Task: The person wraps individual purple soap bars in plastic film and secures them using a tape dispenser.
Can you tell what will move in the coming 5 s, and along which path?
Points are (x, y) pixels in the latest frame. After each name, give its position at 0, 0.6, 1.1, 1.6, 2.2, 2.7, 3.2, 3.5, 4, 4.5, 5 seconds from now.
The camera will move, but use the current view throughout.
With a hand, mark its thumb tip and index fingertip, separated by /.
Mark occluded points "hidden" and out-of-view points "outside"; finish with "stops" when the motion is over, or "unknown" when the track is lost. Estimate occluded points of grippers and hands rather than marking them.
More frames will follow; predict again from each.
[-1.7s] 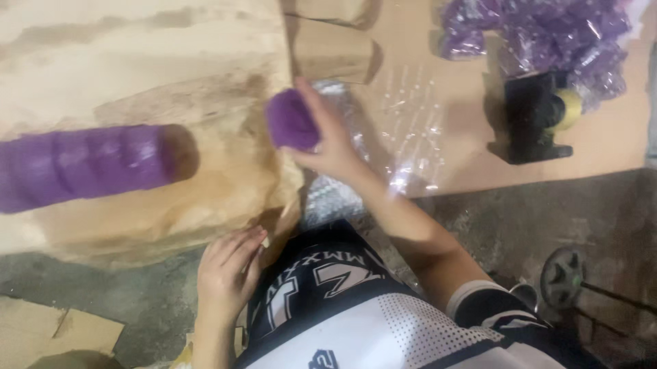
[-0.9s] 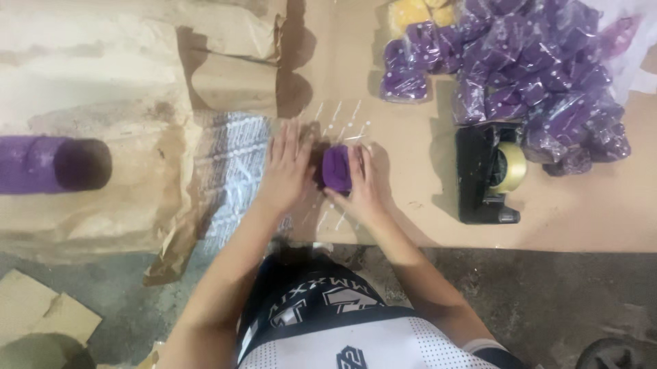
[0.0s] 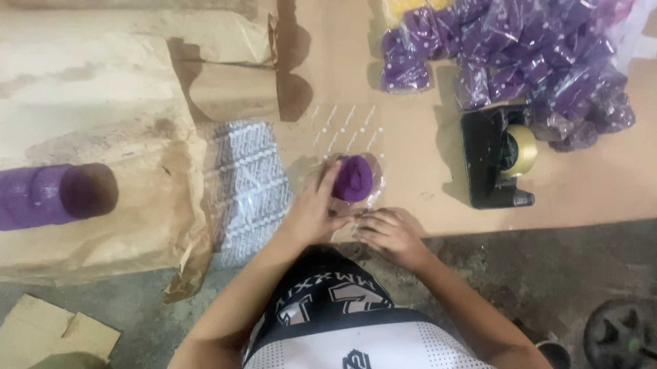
purple soap bar: (353, 178) (352, 179) (345, 179) (345, 179) (344, 174) (347, 167) (356, 182) (398, 183) (394, 178) (371, 177) (356, 177)
clear printed plastic film sheet: (349, 167) (351, 167) (353, 180) (344, 155) (342, 154) (341, 154) (352, 178) (381, 182) (376, 175) (362, 173) (354, 168)
left hand: (349, 218)/(339, 166) (353, 218)/(337, 150) (332, 253)/(345, 226) (332, 220)/(329, 214) (336, 200)/(338, 180) (338, 208)/(353, 179) (347, 191)/(347, 172) (351, 204)/(356, 184) (345, 202)/(343, 187) (333, 207)/(341, 187) (347, 189)/(347, 175)
right hand: (362, 242)/(358, 232) (367, 244)/(353, 233) (524, 339)/(474, 289) (367, 217)/(365, 209) (371, 169)/(377, 168) (349, 137)/(352, 127) (361, 189)/(353, 181) (478, 186)/(480, 187) (523, 219)/(520, 218) (361, 199)/(354, 193) (356, 190)/(366, 156)

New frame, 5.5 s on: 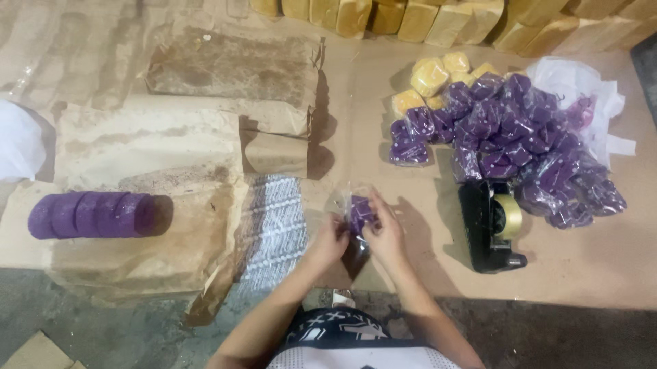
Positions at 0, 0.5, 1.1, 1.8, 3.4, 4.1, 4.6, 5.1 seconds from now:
purple soap bar: (360, 215) (344, 212) (332, 217) (327, 228) (336, 228) (342, 230) (332, 232) (335, 240)
clear printed plastic film sheet: (358, 213) (342, 210) (333, 218) (328, 228) (335, 232) (341, 231) (332, 232) (334, 241)
left hand: (348, 230)/(341, 216) (330, 228)/(325, 200) (324, 239)/(309, 220) (321, 232)/(320, 214) (330, 244)/(333, 235) (328, 247)/(347, 228) (328, 233)/(326, 211) (326, 256)/(325, 231)
right hand: (366, 226)/(373, 192) (347, 221)/(343, 196) (345, 260)/(357, 227) (334, 225)/(345, 214) (432, 277)/(430, 280) (349, 240)/(357, 216) (337, 233)/(341, 210) (348, 245)/(350, 227)

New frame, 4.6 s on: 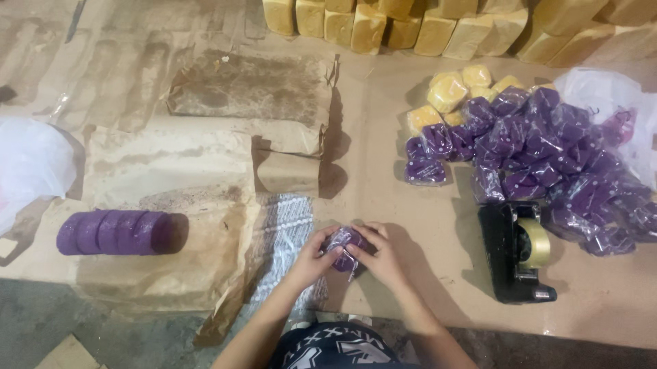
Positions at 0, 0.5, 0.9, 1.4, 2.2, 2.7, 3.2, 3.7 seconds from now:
purple soap bar: (346, 249) (349, 258) (350, 251) (360, 255) (367, 260) (355, 263) (361, 253) (364, 256)
clear printed plastic film sheet: (346, 249) (349, 258) (350, 250) (360, 255) (367, 260) (355, 263) (361, 253) (364, 256)
left hand: (341, 250)/(340, 227) (340, 273)/(340, 247) (341, 264)/(336, 249) (350, 272)/(351, 248) (351, 266)/(355, 258) (338, 258)/(341, 255) (350, 270)/(356, 258) (352, 269)/(365, 257)
right hand: (352, 250)/(356, 226) (362, 263)/(365, 244) (358, 269)/(362, 253) (368, 268)/(380, 246) (363, 262)/(366, 243) (360, 273)/(356, 258) (509, 255)/(514, 247) (533, 286)/(530, 285)

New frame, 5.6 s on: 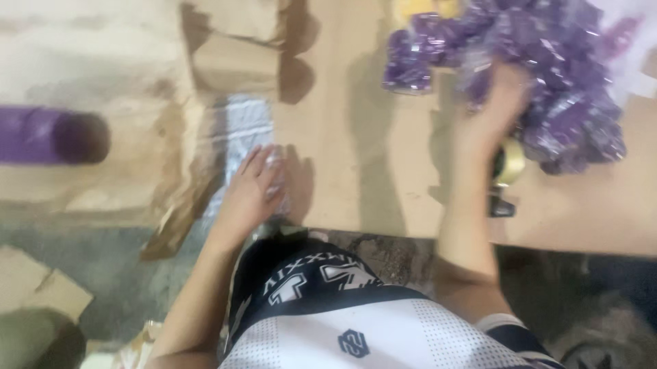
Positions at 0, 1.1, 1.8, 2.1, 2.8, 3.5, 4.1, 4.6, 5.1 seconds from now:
purple soap bar: (57, 137) (57, 137) (57, 137) (57, 137) (57, 137) (64, 156) (229, 162) (336, 156) (337, 168)
clear printed plastic film sheet: hidden (246, 156) (254, 162) (264, 173) (334, 180) (339, 171) (347, 153) (329, 157) (332, 151)
left hand: (282, 195)/(281, 159) (239, 159)/(224, 129) (235, 150)/(230, 137) (221, 150)/(223, 143) (302, 249)/(326, 214) (306, 242)/(326, 224) (314, 229)/(331, 214) (316, 227)/(337, 212) (318, 198)/(316, 194)
right hand: (465, 97)/(479, 75) (251, 175)/(253, 147) (249, 173)/(257, 145) (264, 174)/(271, 145) (326, 158)/(332, 129) (106, 194)/(70, 132) (242, 195)/(254, 131) (324, 180)/(353, 135) (353, 202)/(353, 196)

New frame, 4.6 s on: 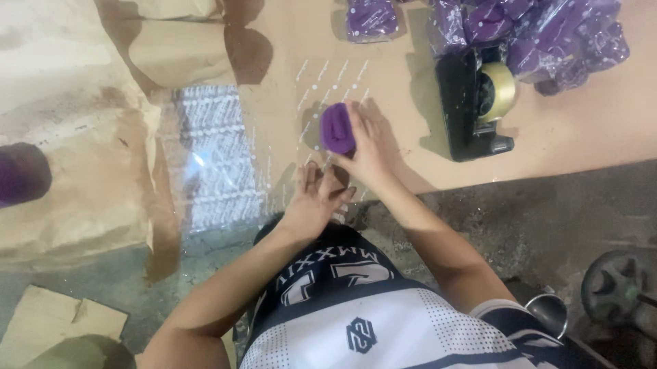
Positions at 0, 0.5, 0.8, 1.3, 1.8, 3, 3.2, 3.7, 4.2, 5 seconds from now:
purple soap bar: (339, 129) (342, 143) (343, 138) (338, 134) (336, 134) (354, 138) (350, 140) (338, 147) (282, 44) (282, 44)
clear printed plastic film sheet: (332, 131) (334, 124) (332, 116) (330, 115) (335, 132) (361, 136) (355, 137) (338, 145) (281, 48) (281, 48)
left hand: (331, 207)/(349, 187) (327, 179)/(325, 174) (316, 135)/(307, 133) (342, 179)/(355, 148) (334, 168)/(342, 143) (332, 171)/(344, 144) (324, 170)/(337, 152) (325, 171)/(329, 156) (202, 174)/(190, 150) (185, 169)/(166, 160)
right hand: (331, 156)/(353, 102) (365, 175)/(364, 168) (367, 133)/(368, 136) (348, 98)/(349, 83) (356, 133)/(346, 125) (471, 170)/(472, 170) (399, 175)/(393, 176) (349, 170)/(352, 140) (265, 141)/(264, 130) (226, 185)/(233, 171)

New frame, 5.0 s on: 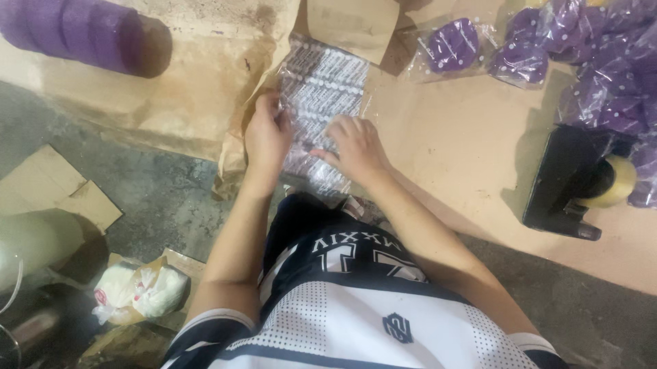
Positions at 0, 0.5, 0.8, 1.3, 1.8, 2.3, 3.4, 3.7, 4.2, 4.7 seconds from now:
purple soap bar: (118, 39) (118, 39) (118, 39) (118, 39) (156, 72) (253, 83) (433, 154) (450, 159) (446, 162) (444, 171)
clear printed plastic film sheet: (320, 123) (389, 142) (384, 140) (449, 142) (475, 175) (445, 140) (440, 133) (450, 139) (443, 152) (442, 169)
left hand: (287, 113)/(274, 96) (317, 128)/(316, 109) (378, 161)/(388, 129) (397, 221)/(429, 188) (404, 213)/(425, 181) (416, 213)/(431, 183) (418, 144)/(407, 138) (418, 197)/(443, 173) (419, 187)/(442, 169) (419, 183)/(433, 168)
right hand: (320, 146)/(332, 137) (418, 183)/(422, 170) (385, 160)/(398, 127) (359, 129)/(376, 94) (168, 119)/(136, 39) (255, 117)/(265, 33) (447, 165)/(444, 169) (468, 149)/(488, 131) (454, 147)/(458, 138) (512, 211)/(517, 209)

